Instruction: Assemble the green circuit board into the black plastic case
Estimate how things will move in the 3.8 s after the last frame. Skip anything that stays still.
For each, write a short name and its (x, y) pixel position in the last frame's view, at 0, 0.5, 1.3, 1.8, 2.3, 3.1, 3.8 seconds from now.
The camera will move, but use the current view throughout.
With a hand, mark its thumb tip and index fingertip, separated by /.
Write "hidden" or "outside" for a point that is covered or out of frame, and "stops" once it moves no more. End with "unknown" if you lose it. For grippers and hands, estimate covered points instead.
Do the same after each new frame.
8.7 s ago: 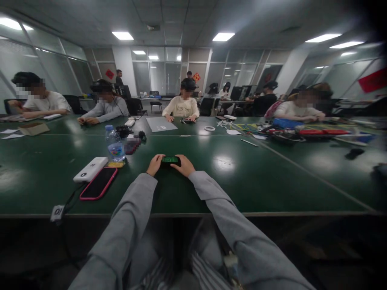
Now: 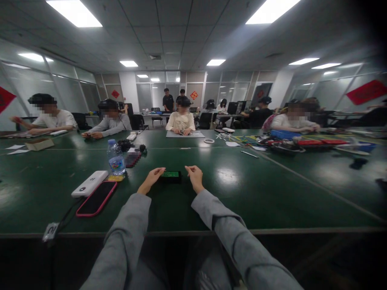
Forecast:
left hand: (164, 169)/(165, 169) (160, 170)/(150, 173) (161, 172)/(151, 172) (161, 175)/(153, 174) stops
right hand: (187, 165)/(188, 169) (186, 168)/(192, 173) (188, 168)/(196, 169) (187, 168)/(194, 170) (187, 168)/(193, 170) stops

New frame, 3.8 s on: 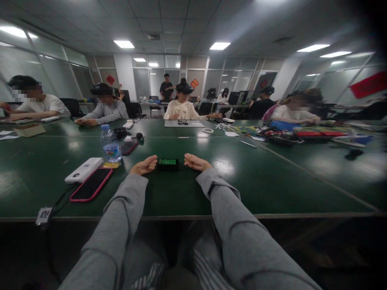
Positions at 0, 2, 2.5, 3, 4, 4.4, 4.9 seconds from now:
smartphone in a red case: (129, 147) (129, 147) (132, 146) (138, 140) (150, 136) (146, 137) (135, 143)
left hand: (157, 156)/(152, 159) (138, 142)/(132, 141) (136, 144)/(127, 144) (142, 140)/(132, 136) (154, 136)/(145, 130) (150, 139)/(140, 133) (140, 144)/(128, 142)
right hand: (184, 157)/(188, 157) (181, 148)/(180, 153) (160, 136)/(160, 140) (147, 137)/(146, 138) (154, 134)/(150, 136) stops

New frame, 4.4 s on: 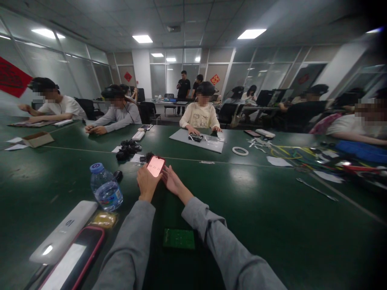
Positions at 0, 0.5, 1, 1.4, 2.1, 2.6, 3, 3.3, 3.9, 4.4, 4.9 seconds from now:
black plastic case with green circuit board: (180, 239) (180, 239) (180, 239) (180, 239) (180, 239) (180, 239) (180, 239) (180, 239) (186, 231) (193, 216) (195, 214)
smartphone in a red case: (155, 167) (141, 175) (136, 181) stops
left hand: (161, 173)/(147, 164) (147, 178)/(132, 175) (173, 180)/(172, 184) (185, 189)/(181, 192) (188, 197)/(180, 200) (189, 195)/(179, 198) (187, 203)/(175, 202) (185, 208)/(173, 202) (194, 213)/(180, 205) (188, 201)/(180, 201) (190, 205)/(186, 198)
right hand: (169, 166)/(162, 166) (169, 167)/(163, 166) (183, 188)/(188, 191) (204, 202)/(211, 208) (205, 202)/(212, 211) (207, 200)/(213, 211) (211, 208)/(218, 220) (193, 243)/(193, 219) (188, 253)/(192, 228) (196, 230)/(200, 210) (198, 227)/(203, 210)

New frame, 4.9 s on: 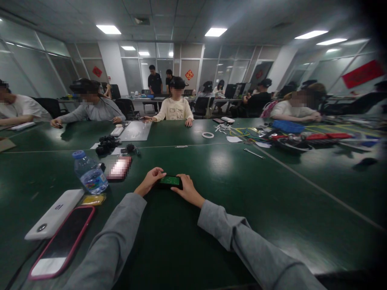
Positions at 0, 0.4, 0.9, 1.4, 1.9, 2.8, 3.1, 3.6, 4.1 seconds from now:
left hand: (165, 174)/(163, 171) (167, 179)/(168, 170) (169, 184)/(171, 172) (167, 185)/(170, 171) (167, 183)/(169, 171) (168, 180)/(169, 171) (168, 179)/(169, 171) (168, 179)/(170, 172) (168, 175)/(169, 171)
right hand: (173, 189)/(176, 177) (178, 186)/(177, 175) (175, 185)/(180, 173) (183, 176)/(183, 171) (183, 175)/(183, 172) (179, 185)/(181, 172) stops

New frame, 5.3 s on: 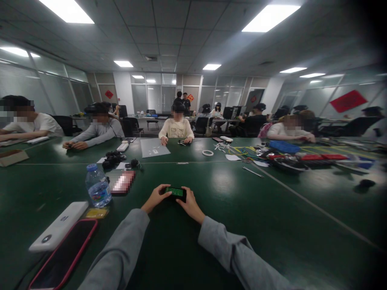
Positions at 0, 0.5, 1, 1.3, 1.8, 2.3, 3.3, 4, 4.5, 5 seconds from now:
right hand: (179, 200)/(182, 188) (180, 202)/(181, 188) (184, 201)/(181, 188) (179, 200)/(181, 189) (184, 192)/(184, 189) (185, 189)/(185, 188) (183, 193)/(185, 189) (181, 197)/(182, 187) (186, 200)/(179, 189) (178, 203)/(179, 190)

